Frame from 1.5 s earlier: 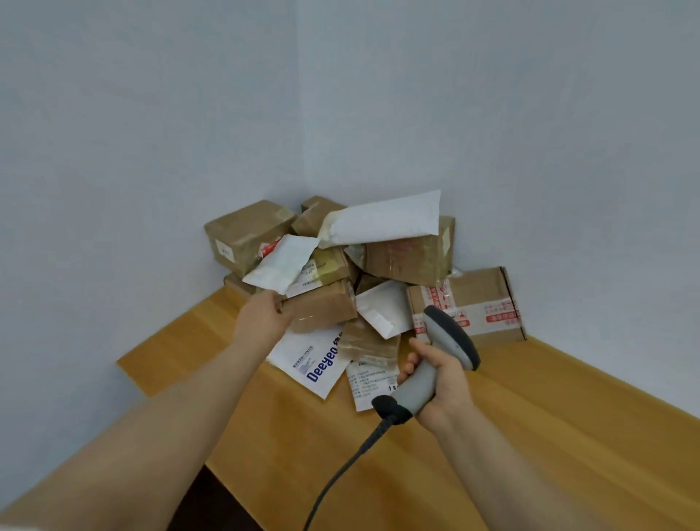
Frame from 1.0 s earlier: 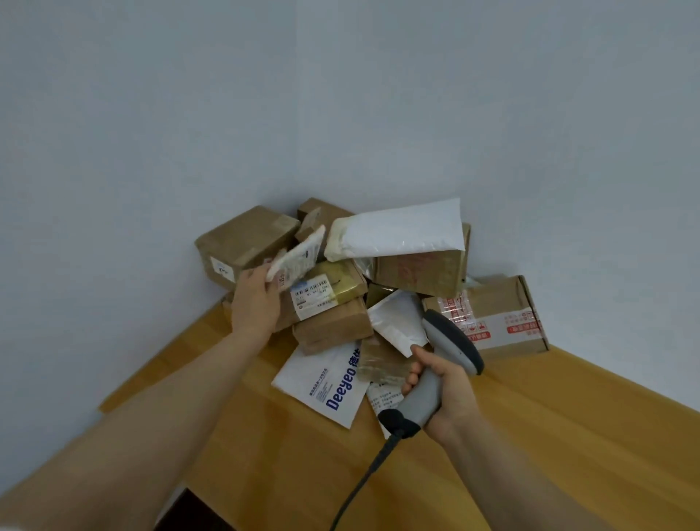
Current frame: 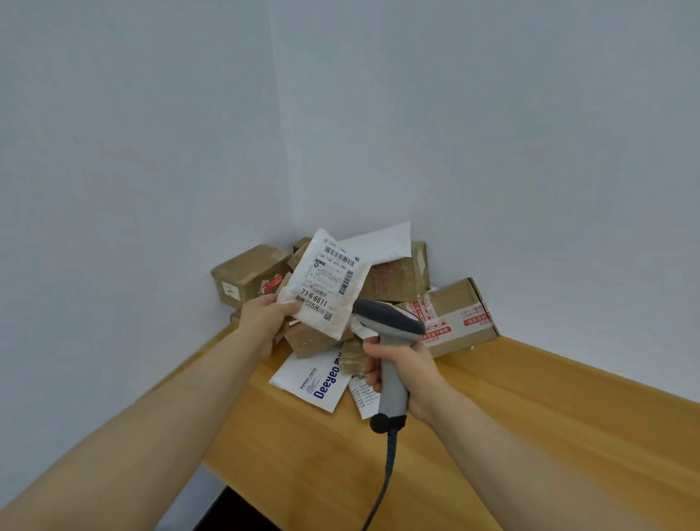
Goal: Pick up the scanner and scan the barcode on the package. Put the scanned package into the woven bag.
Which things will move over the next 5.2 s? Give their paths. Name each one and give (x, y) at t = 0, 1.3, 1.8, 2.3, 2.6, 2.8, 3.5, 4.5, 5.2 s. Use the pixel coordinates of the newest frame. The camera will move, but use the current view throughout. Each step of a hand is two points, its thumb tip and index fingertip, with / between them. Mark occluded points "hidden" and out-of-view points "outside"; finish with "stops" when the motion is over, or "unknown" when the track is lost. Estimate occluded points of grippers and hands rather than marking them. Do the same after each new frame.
grey corded barcode scanner: (392, 353) (394, 348) (462, 363) (624, 485) outside outside hidden hidden outside
small white padded mailer: (324, 284) (326, 275) (368, 311) (536, 426) outside outside hidden hidden hidden
left hand: (299, 308)/(297, 302) (309, 310)/(305, 303) (343, 343)/(343, 332) (503, 430)/(498, 427) outside/(676, 526) outside unknown
right hand: (361, 350)/(366, 350) (362, 346)/(366, 354) (431, 356)/(438, 351) (567, 466)/(593, 460) outside outside unknown

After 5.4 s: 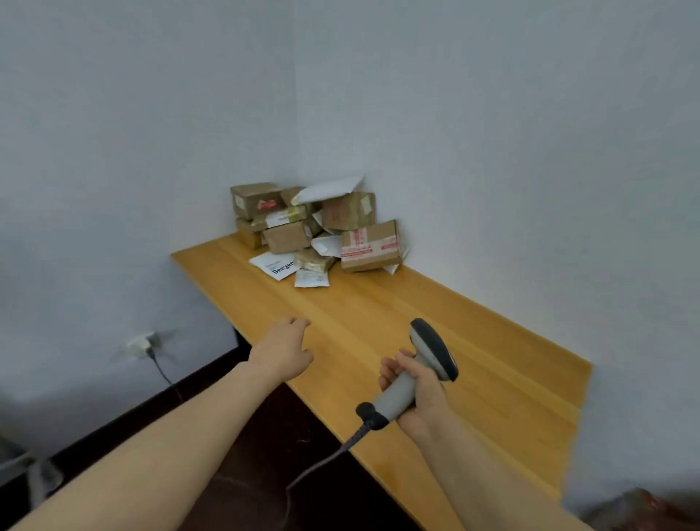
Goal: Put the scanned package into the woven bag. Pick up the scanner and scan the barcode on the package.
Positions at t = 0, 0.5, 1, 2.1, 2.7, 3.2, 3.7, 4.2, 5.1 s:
grey corded barcode scanner: (416, 374) (355, 289) (346, 234) (327, 212) (309, 242) (306, 243) (296, 247) (296, 236) (293, 231)
long white plastic mailer: (328, 191) (328, 191) (328, 191) (299, 145) (288, 204) (286, 217) (288, 216) (273, 215) (268, 216)
left hand: (312, 348)/(309, 314) (257, 282)/(256, 261) (280, 226)/(278, 215) (297, 153)/(296, 149) (278, 213)/(283, 211) (280, 215)/(283, 221) (286, 214)/(287, 219) (286, 209)/(287, 211) (291, 213)/(293, 214)
right hand: (388, 360)/(390, 359) (338, 275)/(341, 278) (334, 226)/(333, 225) (315, 204)/(319, 207) (293, 237)/(297, 237) (289, 244)/(295, 241) (281, 246)/(284, 248) (286, 245)/(289, 242) (281, 240)/(282, 239)

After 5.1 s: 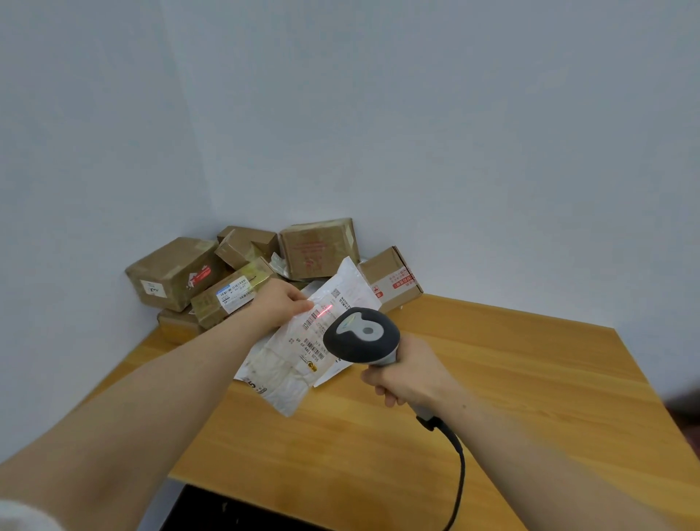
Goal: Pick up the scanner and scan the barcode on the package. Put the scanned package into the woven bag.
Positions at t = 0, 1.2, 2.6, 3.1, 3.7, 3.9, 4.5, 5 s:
grey corded barcode scanner: (381, 353) outside outside outside (642, 458) (523, 397) (366, 326) (314, 310)
long white plastic mailer: (310, 336) outside outside outside stops
left hand: (313, 303)/(310, 301) outside outside outside (498, 499)/(442, 464) (401, 448)/(357, 420) (221, 345)/(229, 348) (217, 309)/(211, 318)
right hand: (366, 375)/(371, 374) outside outside outside (608, 452)/(616, 453) (493, 391)/(499, 393) (343, 320)/(347, 321) (294, 306)/(296, 312)

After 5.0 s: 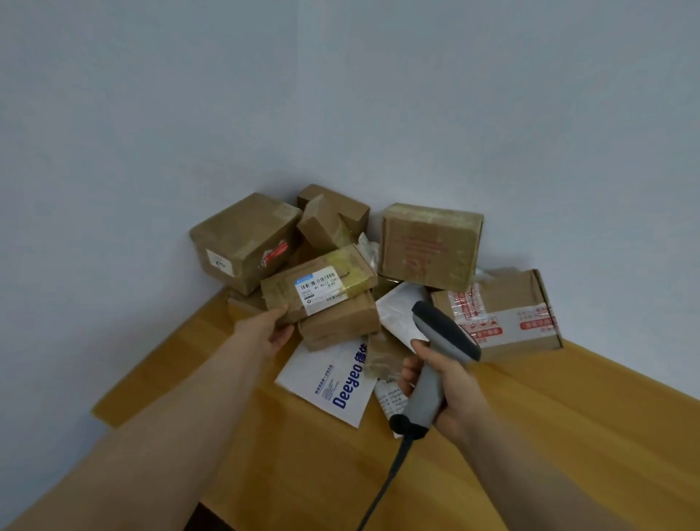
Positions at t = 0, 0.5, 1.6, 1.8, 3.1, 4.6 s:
grey corded barcode scanner: (435, 361) (497, 442) outside outside hidden hidden
flat cardboard box with yellow tape: (318, 285) (361, 312) (433, 347) (434, 347) hidden outside
left hand: (292, 307)/(283, 313) (338, 364)/(307, 345) (399, 400)/(369, 376) (401, 394)/(368, 364) unknown
right hand: (405, 347)/(406, 353) (452, 447)/(465, 450) outside (540, 523)/outside unknown

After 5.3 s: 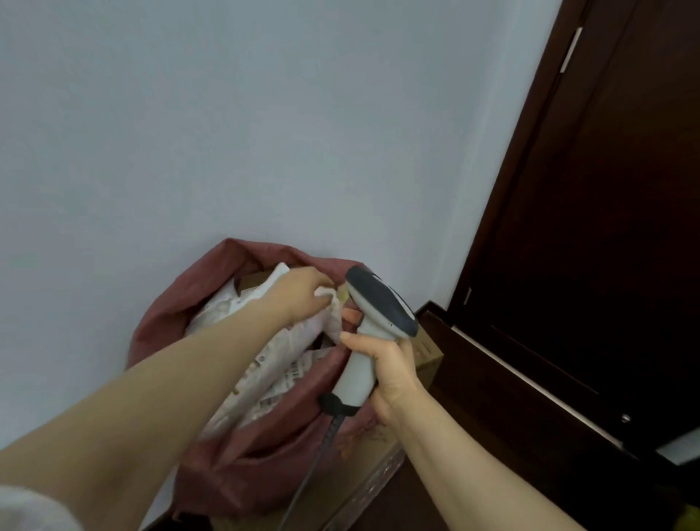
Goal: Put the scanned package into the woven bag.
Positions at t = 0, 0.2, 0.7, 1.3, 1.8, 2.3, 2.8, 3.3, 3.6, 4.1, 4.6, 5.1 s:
grey corded barcode scanner: (372, 334) (353, 325) (342, 327) (324, 312) (322, 319) (316, 306) (355, 332) (379, 342) (368, 338) (365, 353) (357, 527) hidden
long white plastic mailer: (273, 345) (230, 364) stops
red woven bag: (268, 389) (268, 395) (268, 380) (237, 391) (249, 393) (236, 394) (249, 391) (244, 374) (259, 352) (247, 384) (254, 493) outside
left hand: (330, 296)/(331, 295) (224, 262)/(211, 256) (170, 224)/(174, 247) (103, 254)/(112, 276) (114, 381)/(113, 380) (62, 337)/(55, 349) (252, 292)/(259, 266) (270, 279)/(271, 251) (255, 209)/(257, 226) (254, 250)/(248, 229) (110, 470)/(127, 419) unknown
right hand: (337, 344)/(348, 318) (317, 328)/(335, 309) (311, 323)/(318, 312) (293, 314)/(298, 302) (286, 315)/(299, 306) (282, 308)/(293, 306) (324, 328)/(321, 320) (356, 349)/(348, 331) (339, 337)/(340, 329) (338, 340)/(345, 343) (320, 500)/(321, 508) unknown

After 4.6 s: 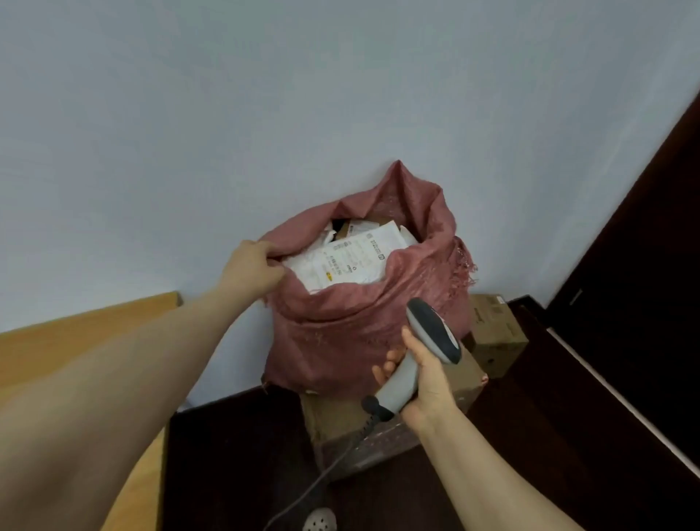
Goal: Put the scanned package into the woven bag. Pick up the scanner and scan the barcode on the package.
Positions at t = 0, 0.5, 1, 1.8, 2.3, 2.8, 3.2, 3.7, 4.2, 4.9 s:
grey corded barcode scanner: (418, 358) (52, 525) outside outside outside outside outside outside outside outside
red woven bag: (361, 296) (217, 397) (217, 397) hidden hidden hidden hidden hidden hidden hidden
left hand: (281, 270)/(288, 254) outside outside outside outside outside outside outside outside outside
right hand: (396, 333)/(395, 339) (20, 501)/(9, 525) outside outside outside outside outside outside outside outside

